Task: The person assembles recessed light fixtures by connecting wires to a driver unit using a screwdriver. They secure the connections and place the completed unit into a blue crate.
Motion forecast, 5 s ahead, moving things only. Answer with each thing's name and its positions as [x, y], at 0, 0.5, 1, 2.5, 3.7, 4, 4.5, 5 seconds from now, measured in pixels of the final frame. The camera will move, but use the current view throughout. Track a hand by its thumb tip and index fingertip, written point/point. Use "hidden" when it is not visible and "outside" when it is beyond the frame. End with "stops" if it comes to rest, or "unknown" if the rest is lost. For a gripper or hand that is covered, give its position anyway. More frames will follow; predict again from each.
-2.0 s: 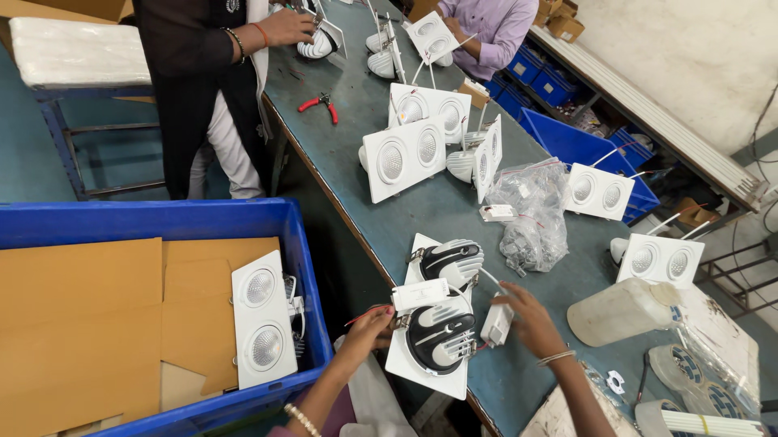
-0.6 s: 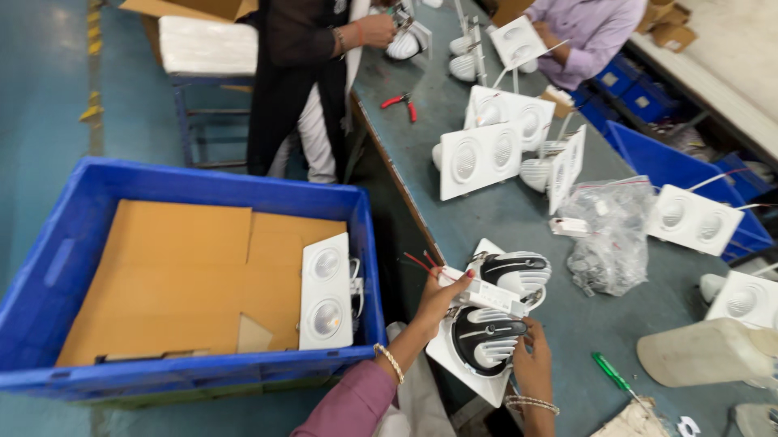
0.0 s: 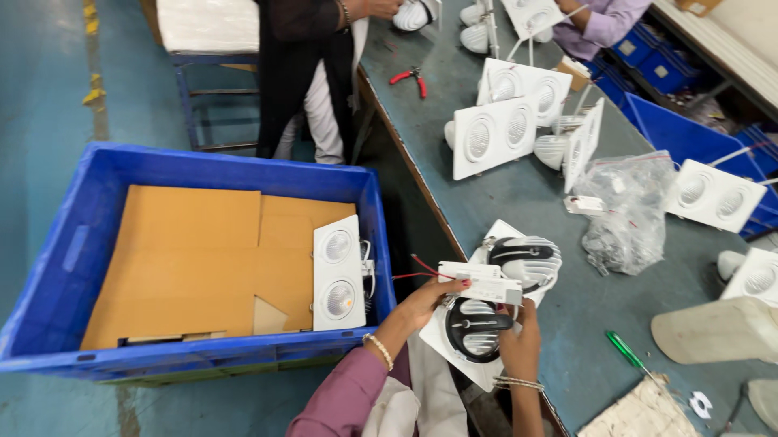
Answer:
white twin downlight fixture: [489, 303] [426, 306] [302, 268] [296, 269] [301, 262] [304, 258] [323, 232] [323, 232]
white twin downlight fixture: [495, 135] [495, 135] [495, 135] [495, 135] [495, 135] [495, 135] [499, 134] [509, 172]
white LED driver with red wires: [489, 289] [421, 306] [302, 258] [302, 272] hidden hidden hidden hidden
white LED driver with red wires: [469, 273] [399, 290] [275, 248] hidden hidden hidden hidden hidden
left hand: [479, 276]/[487, 270] [400, 304]/[407, 288] [282, 257]/[275, 247] [289, 262]/[278, 266] [312, 262]/[301, 273] [324, 250]/[306, 255] [490, 132]/[470, 120] [494, 214]/[492, 207]
right hand: [501, 307]/[510, 298] [444, 311]/[452, 296] [316, 250]/[314, 227] [310, 244]/[298, 249] [342, 268]/[346, 265] [372, 304]/[375, 300] [559, 378]/[565, 380] [545, 374]/[551, 377]

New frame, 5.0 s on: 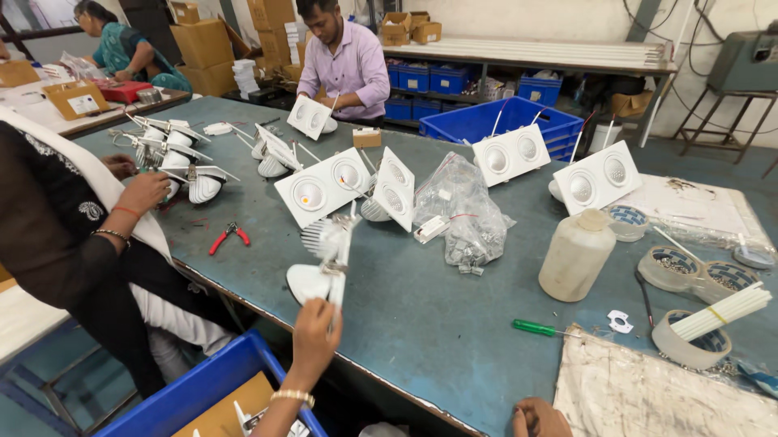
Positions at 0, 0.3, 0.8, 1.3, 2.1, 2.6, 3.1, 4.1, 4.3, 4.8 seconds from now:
white twin downlight fixture: [331, 267] [376, 320] [390, 325] [392, 314] [471, 363] stops
white LED driver with red wires: [430, 228] [430, 228] [430, 228] [430, 241] [520, 392] [541, 385] [539, 382] [559, 396] stops
left hand: [343, 310]/[336, 306] [379, 379]/[380, 377] [402, 403]/[388, 404] [420, 434]/[424, 418] [473, 377]/[478, 368] [521, 400]/[515, 370] [509, 373]/[511, 357] [526, 409]/[528, 403] [533, 407]/[533, 397] [543, 410]/[545, 398]
right hand: [507, 402]/[514, 400] [508, 409]/[512, 406] [461, 262]/[461, 256] [433, 242]/[414, 225] [521, 401]/[508, 384] [531, 404]/[520, 386] [521, 417]/[529, 430] outside [548, 432]/[533, 427] [556, 406]/[547, 398]

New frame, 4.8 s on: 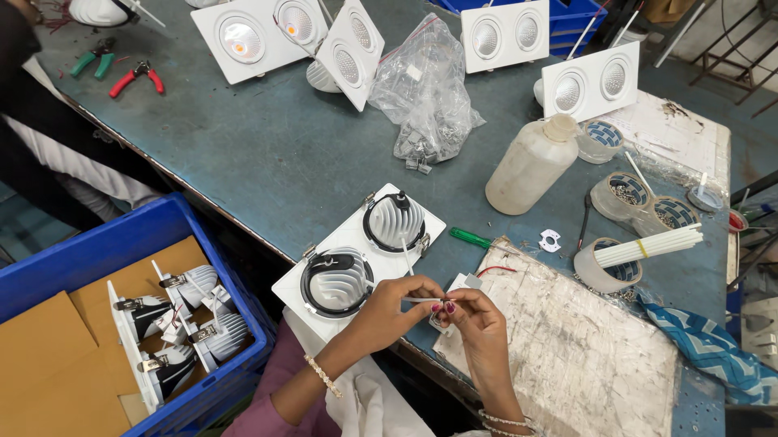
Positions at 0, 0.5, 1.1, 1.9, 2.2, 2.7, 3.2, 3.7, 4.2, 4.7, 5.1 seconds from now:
white LED driver with red wires: [459, 291] [459, 291] [459, 291] [459, 291] [459, 291] [459, 291] [459, 291] [459, 291] [444, 313] [430, 325] [430, 325]
left hand: [434, 308]/[440, 297] [433, 299]/[435, 298] [428, 306]/[430, 311] [424, 330]/[428, 329] [425, 336]/[430, 333] [426, 332]/[432, 327] [424, 330]/[431, 324] [428, 317]/[429, 313] [424, 301]/[423, 298] [424, 307]/[425, 303] [434, 307]/[425, 298]
right hand: [451, 305]/[447, 297] [445, 309]/[439, 306] [441, 320]/[444, 312] [438, 334]/[439, 321] [447, 331]/[441, 335] [446, 339]/[444, 321] [442, 336]/[441, 325] [468, 314]/[465, 318] [453, 331]/[445, 295] [442, 310]/[437, 307] [458, 285]/[456, 282]

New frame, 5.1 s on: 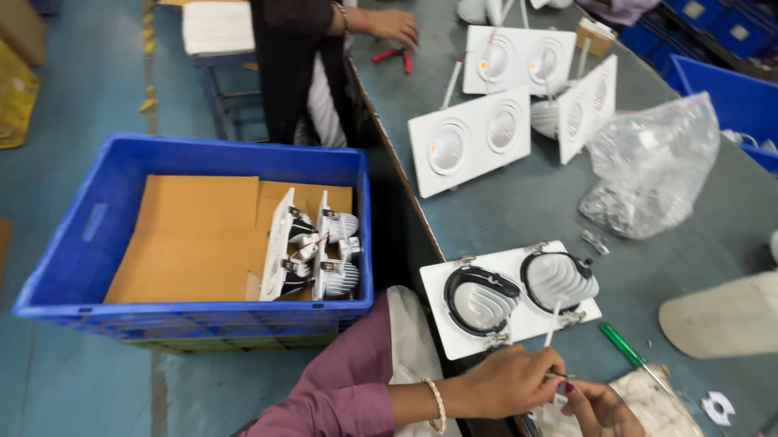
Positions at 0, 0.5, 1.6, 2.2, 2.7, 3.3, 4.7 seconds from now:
white LED driver with red wires: [552, 407] [552, 407] [579, 414] [579, 414] [567, 408] stops
green-handled screwdriver: [628, 352] [628, 352] [630, 354] [707, 416] [626, 417] [610, 410] [611, 411]
left hand: [556, 390]/[550, 376] [546, 380]/[549, 373] [541, 378]/[544, 373] [538, 391]/[544, 381] [537, 395]/[544, 381] [539, 399]/[543, 385] [547, 396]/[547, 384]
right hand: [569, 382]/[567, 378] [569, 388]/[567, 383] [617, 368]/[639, 348] [762, 420]/[697, 434] [664, 424]/outside [643, 419]/outside [644, 421]/outside

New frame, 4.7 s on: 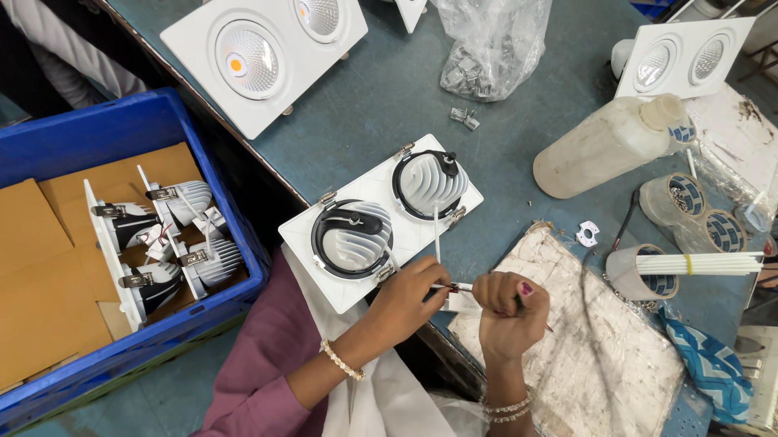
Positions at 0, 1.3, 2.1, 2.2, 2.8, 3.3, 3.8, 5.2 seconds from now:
right hand: [527, 285]/[515, 313] [520, 272]/[513, 301] [519, 279]/[511, 306] [519, 279]/[512, 308] [514, 280]/[508, 307] [514, 282]/[506, 309] [510, 278]/[505, 306] [524, 280]/[516, 304]

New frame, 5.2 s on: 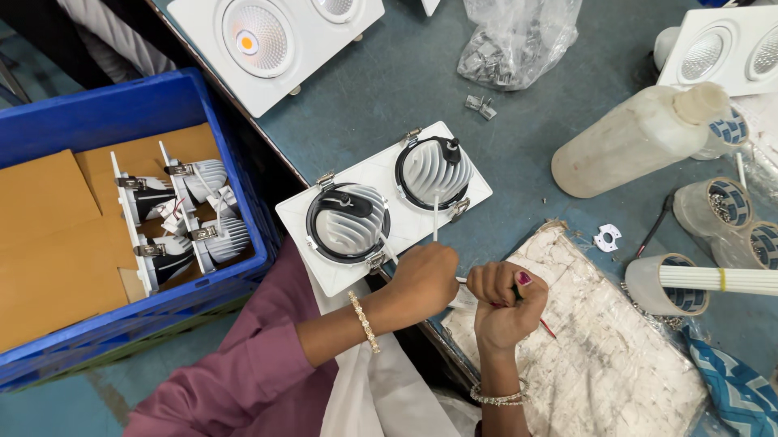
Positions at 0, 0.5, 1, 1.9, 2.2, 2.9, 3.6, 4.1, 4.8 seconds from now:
green-handled screwdriver: [494, 285] [518, 290] [481, 304] hidden hidden hidden [541, 241] stops
small grey terminal cover: [487, 112] [487, 112] [487, 112] [487, 112] [488, 106] [516, 221] [468, 274] [467, 277] [458, 283]
left hand: [448, 280]/[442, 276] [440, 275]/[436, 277] [435, 286]/[441, 270] [427, 282]/[428, 273] [428, 283]/[429, 273] [426, 285]/[429, 272] stops
right hand: [521, 279]/[513, 305] [560, 265]/[541, 294] [456, 313]/[472, 277] [474, 122]/[489, 87] [466, 95]/[476, 75] [503, 231]/[510, 212] [450, 292]/[453, 264] [452, 291]/[454, 262] [446, 291]/[448, 268]

